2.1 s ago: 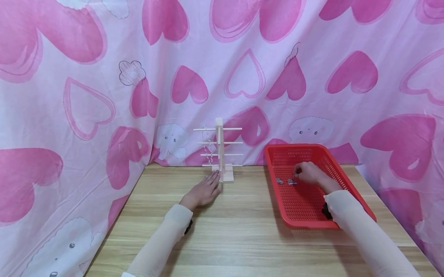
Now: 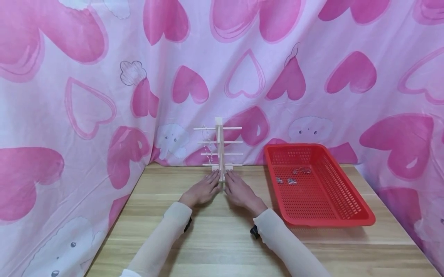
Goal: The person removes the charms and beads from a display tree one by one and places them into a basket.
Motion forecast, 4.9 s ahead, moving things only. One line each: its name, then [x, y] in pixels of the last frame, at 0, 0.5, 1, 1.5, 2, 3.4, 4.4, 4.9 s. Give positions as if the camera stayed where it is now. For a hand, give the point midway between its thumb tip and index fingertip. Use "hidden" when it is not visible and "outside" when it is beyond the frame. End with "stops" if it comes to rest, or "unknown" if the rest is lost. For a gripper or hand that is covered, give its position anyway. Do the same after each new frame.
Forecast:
white beaded necklace: [209, 146] [209, 146] [209, 146] [209, 146] [209, 146] [208, 146] [194, 145] [191, 144]
left hand: [220, 181] [220, 181] [220, 181] [212, 170] [206, 136] [207, 133] [189, 132] [185, 131]

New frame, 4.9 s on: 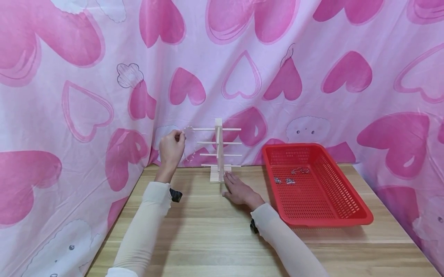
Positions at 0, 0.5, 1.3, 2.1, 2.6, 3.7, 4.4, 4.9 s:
white beaded necklace: [189, 145] [188, 146] [185, 143] [195, 142] [211, 144] [262, 149] [291, 156] [307, 160]
left hand: [183, 133] [182, 132] [180, 128] [187, 129] [203, 130] [258, 135] [291, 143] [308, 146]
right hand: [224, 185] [224, 186] [227, 183] [271, 171] [298, 168] [339, 179] [341, 186] [341, 187]

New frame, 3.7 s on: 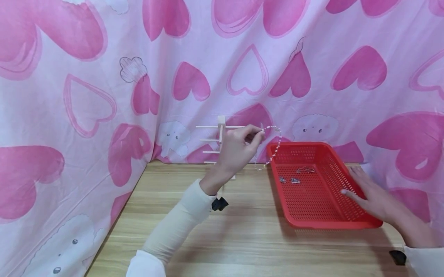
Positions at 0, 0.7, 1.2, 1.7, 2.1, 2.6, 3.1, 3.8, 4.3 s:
white beaded necklace: [268, 148] [298, 155] [314, 160] [323, 168] [326, 176] [322, 185] [312, 191] [304, 192] [304, 192]
left hand: [265, 134] [299, 142] [317, 147] [326, 155] [329, 165] [327, 176] [313, 181] [304, 179] [304, 177]

